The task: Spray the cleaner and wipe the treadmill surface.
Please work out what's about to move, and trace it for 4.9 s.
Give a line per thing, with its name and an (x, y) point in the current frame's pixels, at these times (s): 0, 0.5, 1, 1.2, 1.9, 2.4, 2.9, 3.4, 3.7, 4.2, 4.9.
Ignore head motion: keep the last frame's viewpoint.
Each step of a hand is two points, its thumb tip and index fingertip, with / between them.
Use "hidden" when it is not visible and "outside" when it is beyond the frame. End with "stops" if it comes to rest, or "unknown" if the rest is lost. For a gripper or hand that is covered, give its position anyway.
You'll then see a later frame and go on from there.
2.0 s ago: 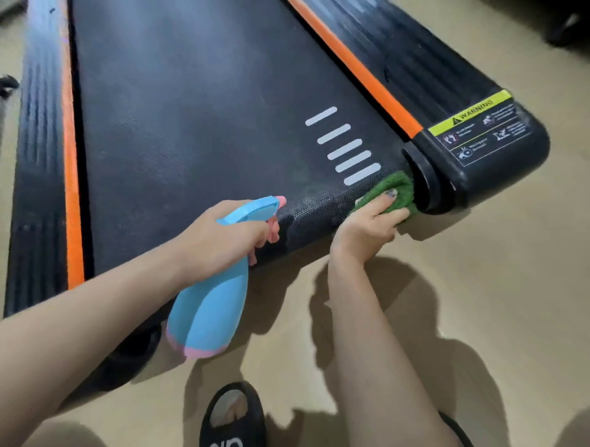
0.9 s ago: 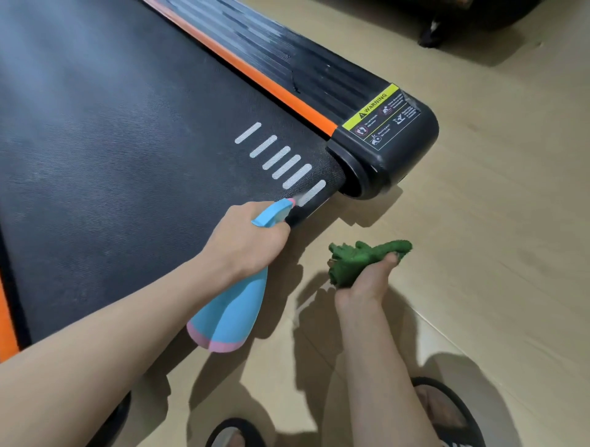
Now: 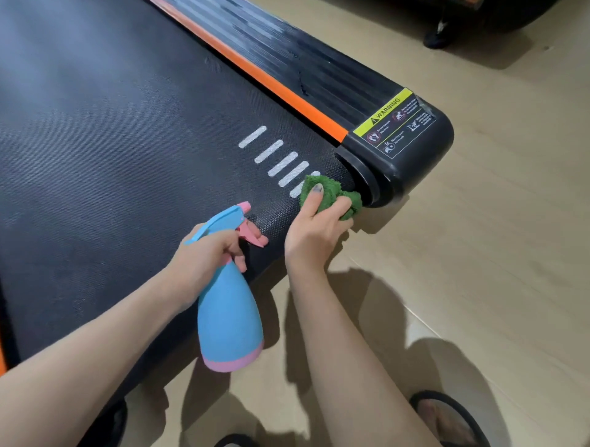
blue and pink spray bottle: (228, 295) (225, 295) (227, 292) (229, 293) (225, 291) (217, 294) (196, 301) (183, 294) (181, 290) (180, 278) (198, 284)
green cleaning cloth: (330, 195) (306, 231) (327, 210) (306, 227) (304, 198) (288, 150) (294, 148) (290, 153) (270, 195) (314, 163) (241, 183)
left hand: (242, 252)/(261, 257) (236, 246)/(254, 255) (234, 244)/(263, 243) (233, 246)/(262, 247) (234, 246)/(252, 255) (220, 250)/(253, 246) (200, 248)/(229, 231) (177, 241)/(194, 203) (174, 234)/(199, 202) (175, 219)/(195, 186) (184, 225)/(187, 198)
right hand: (319, 187)/(327, 202) (297, 229)/(301, 233) (317, 208)/(320, 216) (294, 224)/(298, 231) (283, 213)/(300, 212) (281, 170)/(291, 165) (295, 162)/(308, 162) (288, 174)/(299, 171) (269, 217)/(280, 214) (303, 160)/(329, 171) (227, 209)/(231, 191)

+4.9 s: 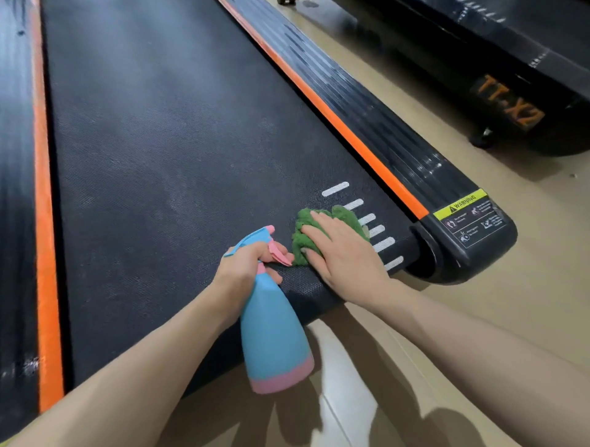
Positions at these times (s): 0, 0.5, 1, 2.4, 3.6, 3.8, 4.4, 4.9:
blue and pink spray bottle: (269, 316) (274, 317) (271, 318) (273, 315) (267, 287) (276, 224) (294, 210) (281, 229)
green cleaning cloth: (324, 230) (332, 232) (334, 206) (348, 169) (333, 177) (339, 189) (336, 191) (317, 164)
left hand: (270, 256)/(278, 232) (277, 258)/(288, 236) (275, 255)/(284, 233) (273, 258)/(294, 242) (260, 234)/(274, 214) (283, 175)/(276, 154) (286, 163)/(277, 140) (259, 188)/(257, 170)
right hand: (309, 250)/(309, 233) (312, 250)/(314, 243) (320, 218)/(323, 212) (347, 179)/(350, 178) (322, 190)/(329, 185) (331, 207)/(338, 201) (325, 213)/(332, 203) (309, 178)/(313, 173)

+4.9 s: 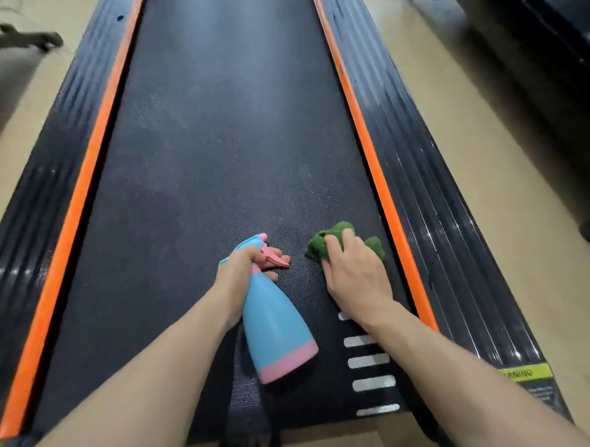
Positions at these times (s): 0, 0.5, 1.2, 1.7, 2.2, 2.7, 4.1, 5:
blue and pink spray bottle: (271, 313) (269, 292) (266, 295) (273, 297) (344, 253) (373, 296) (434, 410) outside
green cleaning cloth: (341, 242) (324, 212) (312, 158) (298, 165) (298, 166) (299, 164) (328, 383) (337, 297)
left hand: (263, 260)/(270, 234) (266, 244)/(274, 228) (265, 250)/(276, 235) (263, 252)/(273, 227) (309, 229)/(314, 231) (323, 256)/(331, 245) (382, 409)/(339, 397) outside/(355, 434)
right hand: (326, 256)/(333, 251) (312, 232)/(318, 217) (314, 179)/(312, 169) (305, 180)/(303, 172) (308, 181)/(299, 173) (305, 177)/(304, 168) (336, 373)/(313, 385) (358, 296)/(343, 293)

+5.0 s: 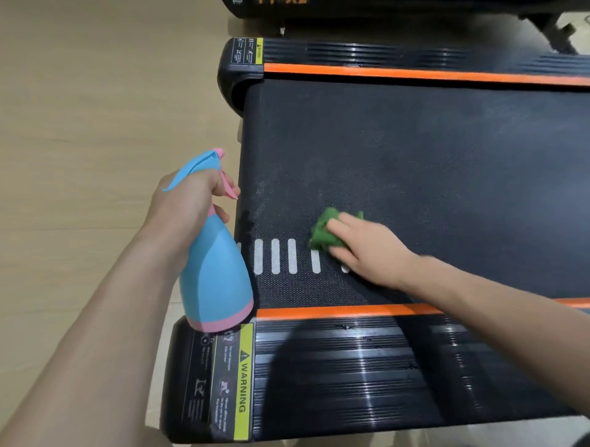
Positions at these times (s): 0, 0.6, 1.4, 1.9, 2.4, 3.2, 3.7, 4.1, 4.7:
blue and pink spray bottle: (212, 249) (196, 243) (270, 260) (394, 253) (497, 246) (580, 254) (557, 267) (574, 269) (583, 257)
green cleaning cloth: (328, 229) (273, 246) (325, 270) (545, 273) (521, 277) (581, 222) outside outside outside
left hand: (222, 197)/(241, 169) (203, 186)/(219, 154) (296, 205)/(329, 185) unknown
right hand: (328, 250)/(331, 240) (273, 263)/(271, 248) (328, 290)/(329, 278) (551, 287)/(547, 274) (537, 296)/(517, 286) outside/(583, 208) outside outside outside

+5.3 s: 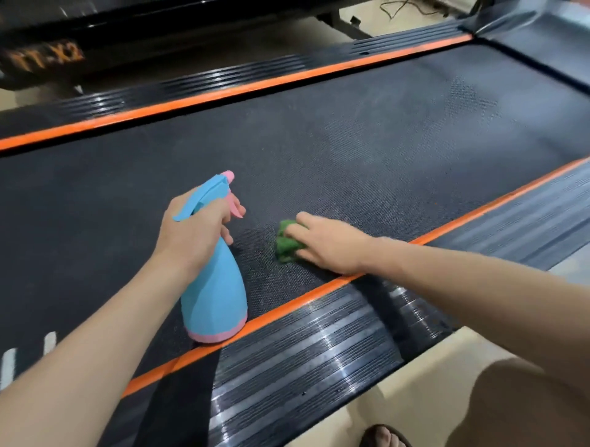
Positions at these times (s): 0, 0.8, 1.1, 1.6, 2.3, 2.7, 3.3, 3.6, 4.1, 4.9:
blue and pink spray bottle: (214, 267) (200, 270) (186, 277) (177, 291) (311, 218) (340, 221) (335, 223) (334, 224) (330, 229) (353, 216)
green cleaning cloth: (289, 241) (287, 180) (267, 207) (225, 264) (333, 241) (416, 204) (399, 218) (364, 194) (332, 192) (445, 158)
left hand: (223, 212)/(242, 208) (205, 214)/(229, 204) (193, 216)/(217, 202) (175, 235)/(190, 194) (297, 175)/(329, 145) (329, 176)/(346, 153) (330, 175)/(350, 149) (326, 179)/(352, 160) (327, 179)/(340, 164) (348, 170)/(366, 151)
right hand: (295, 249)/(288, 230) (286, 188)/(294, 176) (237, 216)/(240, 204) (233, 273)/(228, 256) (344, 251)/(326, 240) (422, 214)/(410, 211) (402, 225)/(398, 221) (374, 202)/(361, 193) (338, 200)/(328, 190) (450, 161)/(441, 153)

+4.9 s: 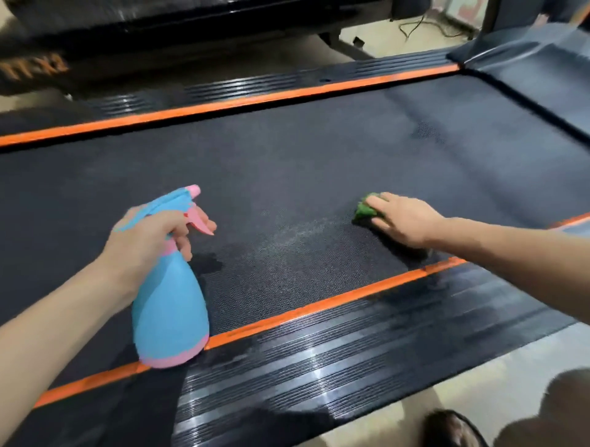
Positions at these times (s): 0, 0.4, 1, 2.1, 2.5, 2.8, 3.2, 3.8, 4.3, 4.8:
blue and pink spray bottle: (171, 286) (318, 248) (360, 239) (331, 249) (341, 248) (349, 246) (363, 251) (355, 256) (332, 266) (313, 255)
green cleaning cloth: (367, 210) (374, 258) (395, 255) (337, 217) (365, 206) (411, 202) (576, 191) outside outside (459, 175)
left hand: (181, 228)/(211, 207) (324, 198)/(351, 201) (359, 193)/(372, 179) (354, 196)/(368, 192) (376, 194)/(379, 202) (386, 194)/(394, 204) (412, 199)/(416, 208) (404, 211)/(412, 219) (385, 227)/(403, 227) (355, 208)/(366, 204)
right hand: (369, 215)/(366, 203) (382, 268)/(369, 262) (407, 268)/(392, 264) (328, 235)/(322, 226) (366, 218)/(360, 208) (417, 209)/(413, 199) outside outside outside (461, 173)/(448, 168)

